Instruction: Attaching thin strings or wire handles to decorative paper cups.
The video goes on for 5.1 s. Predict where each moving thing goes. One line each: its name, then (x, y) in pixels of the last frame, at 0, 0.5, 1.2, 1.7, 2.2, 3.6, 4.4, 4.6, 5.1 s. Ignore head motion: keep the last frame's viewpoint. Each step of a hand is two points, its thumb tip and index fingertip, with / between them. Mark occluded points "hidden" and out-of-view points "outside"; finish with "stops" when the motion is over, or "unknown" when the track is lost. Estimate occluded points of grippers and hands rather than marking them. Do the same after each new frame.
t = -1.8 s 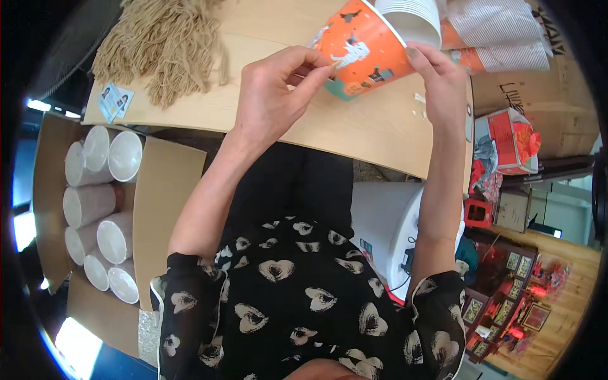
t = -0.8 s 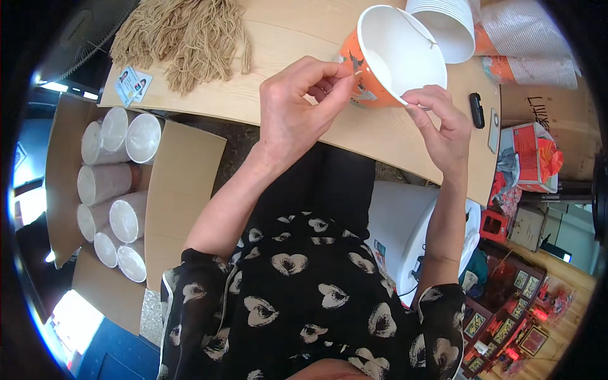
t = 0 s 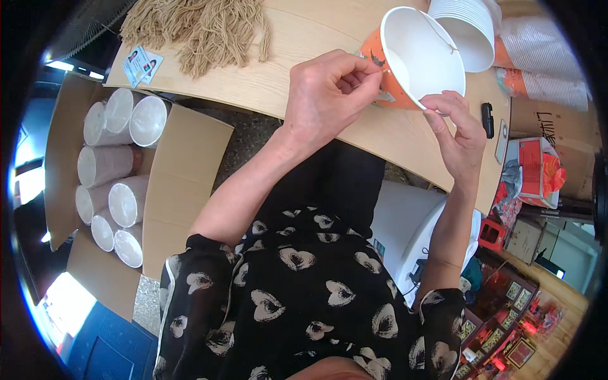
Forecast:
orange Halloween paper cup: (412, 59) (412, 60) (443, 57) (455, 42) stops
thin tan twine string: (384, 71) (384, 73) (380, 72) (349, 36) (419, 8) (410, 58) (406, 60) (401, 51) (391, 51)
left hand: (376, 78)/(373, 74) (377, 79)/(374, 72) (373, 78)/(372, 72) (321, 19)/(328, 10) (436, 8)/(435, 10) (390, 64)/(390, 59) (385, 58)/(387, 55) (391, 56)/(392, 41) (385, 55)/(390, 42)
right hand: (426, 112)/(426, 105) (425, 112)/(425, 106) (395, 76)/(389, 70) (400, 77)/(402, 80) (404, 78)/(414, 81) (419, 56)/(414, 62) (421, 54)/(418, 58) (410, 52)/(408, 56) (394, 51)/(395, 56)

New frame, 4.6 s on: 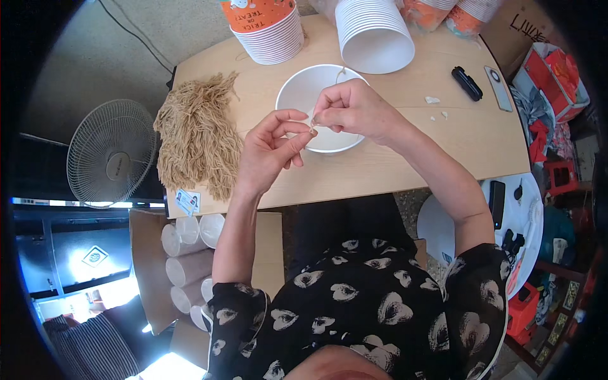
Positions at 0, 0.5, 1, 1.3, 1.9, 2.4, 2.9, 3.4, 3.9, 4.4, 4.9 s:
left hand: (308, 135)/(307, 120) (307, 135)/(304, 123) (302, 136)/(303, 133) (298, 134)/(304, 134) (297, 134)/(303, 131) (303, 134)/(306, 130) (307, 132)/(311, 128) (311, 133)/(314, 131) (313, 140)/(314, 132) (311, 141)/(311, 134) (305, 139)/(307, 133)
right hand: (318, 120)/(320, 123) (313, 125)/(316, 128) (306, 106)/(307, 108) (314, 103)/(308, 104) (325, 115)/(322, 104) (320, 140)/(322, 136) (325, 137)/(326, 134) (325, 136)/(325, 133) (325, 133)/(324, 135) (320, 135)/(319, 136) (317, 134)/(317, 129)

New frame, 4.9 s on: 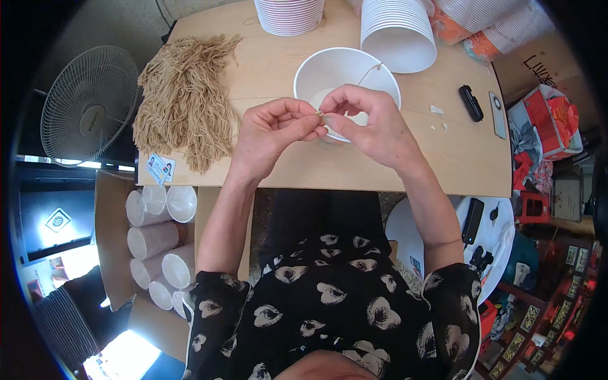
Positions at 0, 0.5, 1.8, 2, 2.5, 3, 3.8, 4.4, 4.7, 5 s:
orange Halloween paper cup: (344, 85) (344, 85) (344, 85) (344, 85) (344, 85) (344, 85) (344, 85) (341, 122) (312, 111) outside
thin tan twine string: (321, 114) (320, 116) (321, 120) (325, 119) (325, 112) (325, 106) (338, 106) (350, 135) (268, 96) hidden
left hand: (313, 119)/(316, 113) (313, 118)/(314, 110) (314, 128)/(313, 117) (315, 125)/(314, 115) (318, 124)/(317, 113) (313, 117)/(323, 113) (306, 123)/(305, 119) (302, 141)/(298, 131) (288, 125)/(278, 119) outside
right hand: (329, 117)/(329, 112) (328, 118)/(330, 116) (331, 118)/(323, 112) (332, 117)/(325, 111) (333, 107)/(332, 109) (329, 94)/(327, 99) (375, 90)/(379, 93) (386, 151)/(395, 135) (379, 125)/(386, 114) (388, 17)/outside

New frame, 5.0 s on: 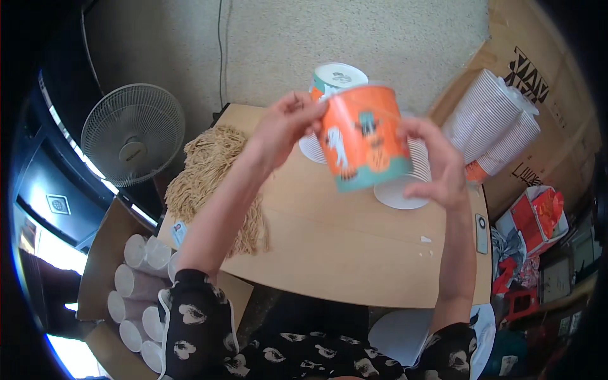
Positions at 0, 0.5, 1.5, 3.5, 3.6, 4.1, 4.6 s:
orange Halloween paper cup: (365, 138) (346, 72) (331, 113) stops
thin tan twine string: hidden hidden hidden (263, 247) (288, 293) (346, 333) (381, 328)
left hand: (318, 107)/(309, 112) (301, 66)/(305, 64) (351, 187)/(349, 179) (263, 262)/(260, 261) (284, 297)/(281, 295) (315, 351)/(315, 348) (350, 296)/(358, 289)
right hand: (395, 194)/(399, 126) (353, 36)/(350, 34) (433, 180)/(438, 176) (315, 286)/(306, 285) (297, 286)/(283, 286) (393, 288)/(383, 288) (397, 317)/(393, 314)

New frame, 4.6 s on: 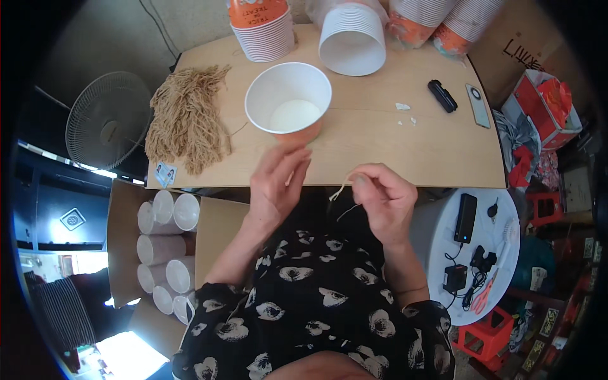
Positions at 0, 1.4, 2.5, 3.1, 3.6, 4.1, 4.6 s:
orange Halloween paper cup: (289, 103) (289, 103) (289, 103) (278, 95) (278, 97) (255, 105) (255, 105)
thin tan twine string: (340, 192) (328, 179) (365, 176) (317, 110) (310, 108) (322, 116) (326, 119)
left hand: (306, 164)/(309, 152) (291, 145)/(299, 157) (329, 121)/(319, 111) (283, 116)/(281, 109) (291, 119)/(287, 113) (303, 117)/(303, 97) (313, 117)/(317, 113)
right hand: (357, 175)/(350, 172) (334, 156)/(332, 148) (365, 141)/(366, 138) (316, 114)/(316, 108) (312, 115)/(315, 110) (323, 121)/(324, 118) (328, 121)/(327, 119)

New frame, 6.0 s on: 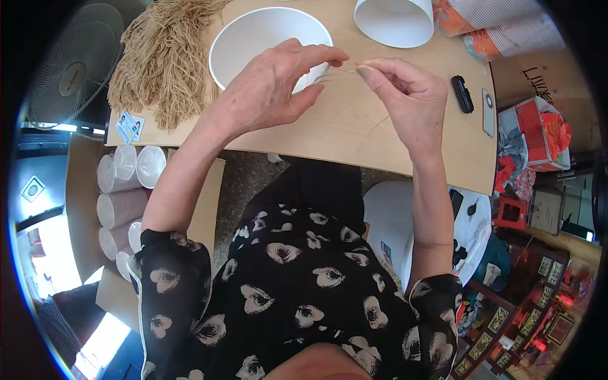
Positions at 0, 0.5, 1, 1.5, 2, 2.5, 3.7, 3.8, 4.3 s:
thin tan twine string: (344, 74) (376, 78) (384, 85) (368, 83) (364, 78) (371, 67) (357, 78) (357, 76) (351, 77)
left hand: (321, 84)/(350, 57) (368, 78)/(373, 86) (365, 81)/(370, 79) (358, 84)/(368, 66) (353, 79)/(355, 71) (347, 73)/(350, 75) (352, 76)/(350, 74) (351, 77)/(349, 74) (345, 74)/(345, 73)
right hand: (365, 71)/(361, 67) (389, 71)/(383, 66) (398, 84)/(391, 85) (378, 75)/(371, 78) (367, 78)/(362, 82) (388, 52)/(374, 45) (358, 86)/(366, 87) (360, 86)/(365, 84) (357, 84)/(359, 81)

